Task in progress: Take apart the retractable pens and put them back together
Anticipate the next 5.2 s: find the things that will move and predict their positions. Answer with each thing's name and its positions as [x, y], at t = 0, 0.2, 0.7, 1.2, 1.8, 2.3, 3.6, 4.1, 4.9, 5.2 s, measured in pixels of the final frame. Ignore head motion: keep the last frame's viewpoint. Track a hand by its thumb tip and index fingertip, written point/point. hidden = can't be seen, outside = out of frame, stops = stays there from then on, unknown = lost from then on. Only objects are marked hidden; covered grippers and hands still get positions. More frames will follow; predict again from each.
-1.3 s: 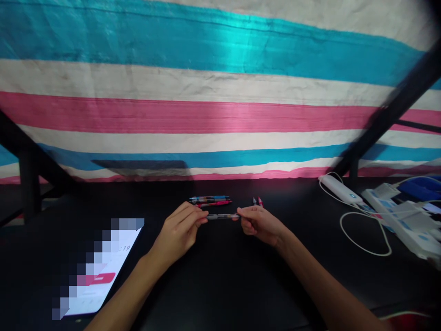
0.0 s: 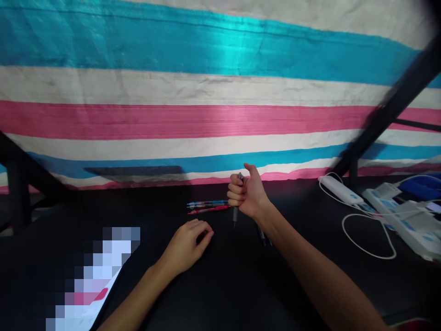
clear pen with gray grip: [237, 201] [237, 200] [237, 201] [239, 201] [242, 204] [254, 229] [255, 212] stops
pink retractable pen: [209, 210] [209, 210] [209, 210] [209, 210] [212, 209] [208, 215] [222, 217] [218, 228] [218, 215] [218, 215]
left hand: [212, 231]/[213, 237] [212, 232]/[213, 238] [212, 233]/[213, 239] [212, 234]/[213, 239] [204, 226]/[210, 214] [199, 221]/[202, 218] [220, 234]/[221, 228] [211, 229]/[213, 222] [199, 219]/[200, 212] [199, 220]/[198, 214]
right hand: [240, 167]/[245, 184] [239, 167]/[244, 184] [239, 170]/[246, 185] [240, 171]/[246, 183] [233, 184]/[234, 186] [243, 208]/[242, 191] [220, 229]/[217, 224] [225, 235]/[222, 231] [237, 216]/[235, 212] [237, 216]/[237, 212]

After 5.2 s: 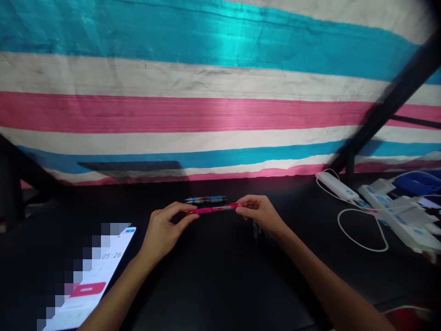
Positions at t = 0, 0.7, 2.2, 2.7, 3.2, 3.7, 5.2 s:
pink retractable pen: [216, 210] [216, 223] [216, 214] [215, 212] [217, 209] [216, 213] [218, 204]
left hand: [197, 215]/[196, 210] [197, 221]/[202, 224] [198, 214]/[197, 227] [196, 213]/[196, 209] [199, 215]/[195, 213] [201, 216]/[197, 214] [193, 210]/[189, 209]
right hand: [236, 211]/[235, 208] [234, 220]/[233, 231] [233, 212]/[231, 219] [234, 210]/[234, 211] [236, 208]/[234, 205] [235, 208]/[234, 208] [245, 201]/[246, 198]

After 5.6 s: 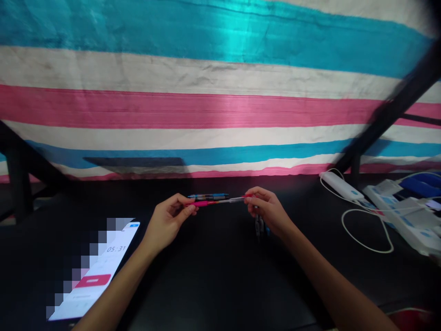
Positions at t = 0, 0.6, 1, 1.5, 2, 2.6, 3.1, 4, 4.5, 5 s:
pink retractable pen: [220, 201] [220, 211] [220, 210] [220, 212] [220, 209] [219, 210] [218, 214] [249, 208] [268, 211] [268, 213]
left hand: [196, 207]/[193, 206] [203, 214]/[200, 212] [204, 214]/[201, 212] [205, 214]/[202, 213] [204, 214]/[200, 212] [202, 206]/[202, 212] [203, 210]/[198, 224] [227, 249]/[225, 238] [221, 237]/[220, 234] [219, 236]/[219, 235]
right hand: [247, 200]/[246, 196] [234, 213]/[234, 211] [234, 211]/[233, 208] [234, 212]/[235, 219] [234, 214]/[233, 207] [237, 213]/[230, 208] [234, 218]/[228, 212] [259, 185]/[253, 190] [281, 176]/[278, 200] [276, 181]/[279, 201]

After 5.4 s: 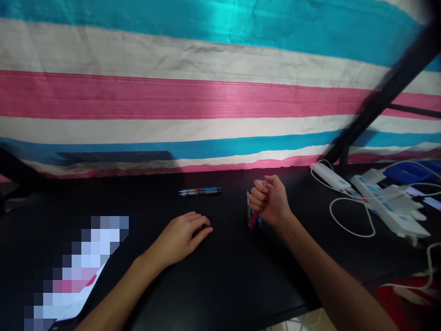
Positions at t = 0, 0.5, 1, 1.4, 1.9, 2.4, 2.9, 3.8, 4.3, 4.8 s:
pink retractable pen: [259, 206] [259, 206] [258, 206] [254, 203] [242, 212] [244, 213] [247, 210] [241, 195] stops
left hand: [210, 229]/[211, 230] [210, 229]/[211, 230] [210, 229]/[211, 230] [211, 228]/[211, 230] [210, 229]/[211, 231] [210, 229]/[211, 230] [210, 229]/[211, 230] [200, 215]/[203, 200] [198, 212]/[200, 200] [195, 207]/[196, 204]
right hand: [264, 177]/[270, 193] [263, 178]/[270, 193] [263, 178]/[268, 193] [257, 176]/[255, 187] [236, 201]/[236, 183] [237, 202]/[244, 182] [243, 201]/[242, 184] [239, 206]/[243, 185] [242, 205]/[242, 186] [235, 202]/[236, 187]

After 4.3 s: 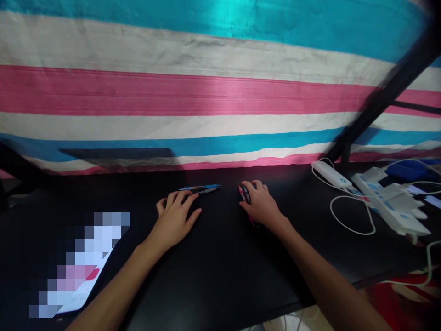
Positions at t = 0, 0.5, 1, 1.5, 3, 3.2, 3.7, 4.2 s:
clear pen with gray grip: [202, 192] [201, 198] [206, 209] [201, 206] [214, 208] [214, 208] [210, 203] [209, 200]
left hand: [198, 209]/[200, 197] [195, 204]/[196, 201] [217, 224]/[209, 215] [208, 210]/[203, 206] [193, 209]/[194, 210] [193, 211]/[194, 216] [191, 205]/[185, 220] [189, 199]/[181, 216]
right hand: [243, 203]/[242, 184] [235, 199]/[236, 184] [216, 220]/[209, 215] [219, 214]/[213, 207] [230, 201]/[234, 213] [229, 203]/[235, 213] [229, 205]/[229, 202] [229, 198]/[230, 203]

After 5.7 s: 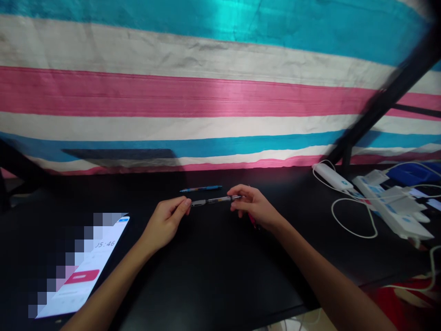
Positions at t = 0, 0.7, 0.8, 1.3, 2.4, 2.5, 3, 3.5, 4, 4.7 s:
clear pen with gray grip: [212, 200] [213, 201] [212, 202] [212, 193] [200, 194] [201, 194] [212, 196] [214, 200] [213, 204] [212, 205]
left hand: [191, 201]/[185, 217] [192, 201]/[187, 218] [192, 202]/[187, 218] [186, 197]/[182, 212] [182, 197]/[179, 209] [182, 197]/[179, 210] [185, 200]/[182, 214] [192, 203]/[185, 218] [198, 208]/[199, 208] [195, 210]/[198, 212]
right hand: [231, 203]/[229, 196] [229, 202]/[227, 199] [230, 201]/[228, 197] [242, 187]/[241, 188] [252, 181]/[255, 183] [251, 181]/[255, 184] [243, 187]/[245, 189] [237, 191]/[239, 194] [229, 202]/[228, 198] [227, 204]/[226, 205]

